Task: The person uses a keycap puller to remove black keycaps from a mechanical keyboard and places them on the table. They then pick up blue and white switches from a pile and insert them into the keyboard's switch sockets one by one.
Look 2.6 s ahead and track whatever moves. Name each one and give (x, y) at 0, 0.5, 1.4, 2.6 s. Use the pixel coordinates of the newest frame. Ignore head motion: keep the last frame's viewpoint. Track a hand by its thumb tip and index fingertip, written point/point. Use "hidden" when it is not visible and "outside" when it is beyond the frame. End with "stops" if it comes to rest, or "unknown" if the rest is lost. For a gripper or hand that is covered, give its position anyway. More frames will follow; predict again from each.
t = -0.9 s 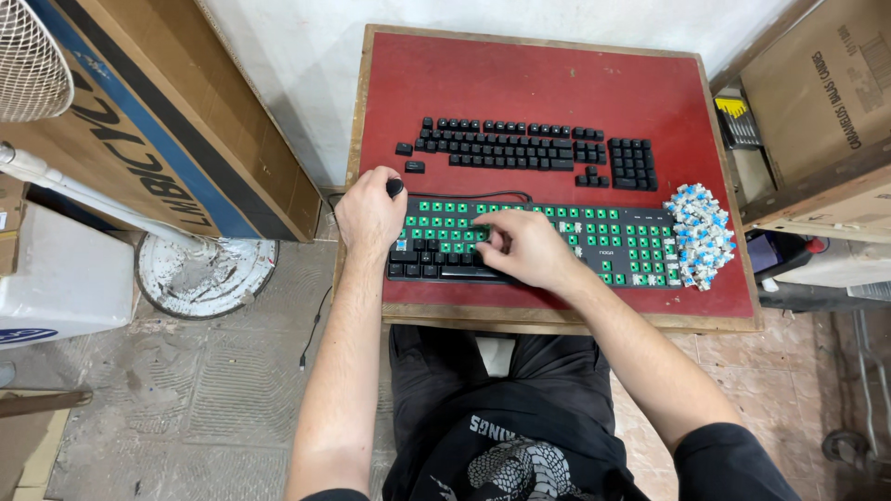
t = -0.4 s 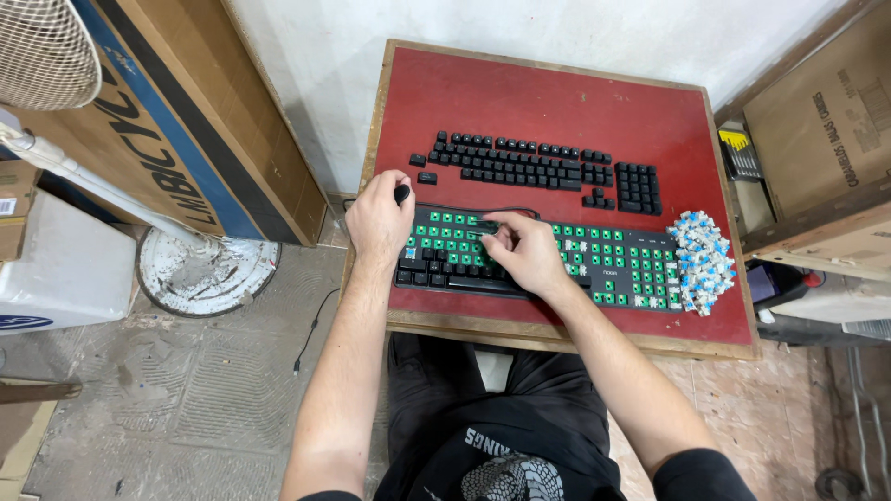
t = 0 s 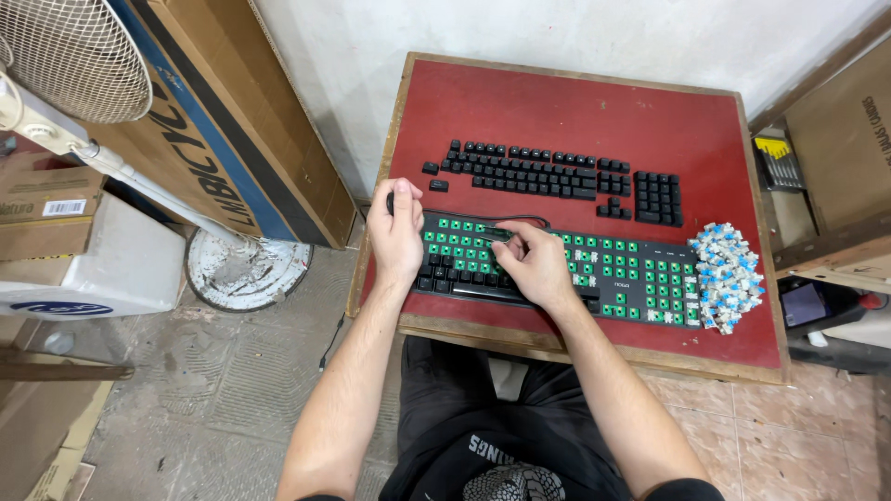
black-handled keycap puller: (391, 205) (417, 219) (438, 228) (443, 203)
left hand: (398, 182)/(418, 196) (427, 197)/(445, 214) (452, 208)/(465, 228) (429, 168)/(447, 188)

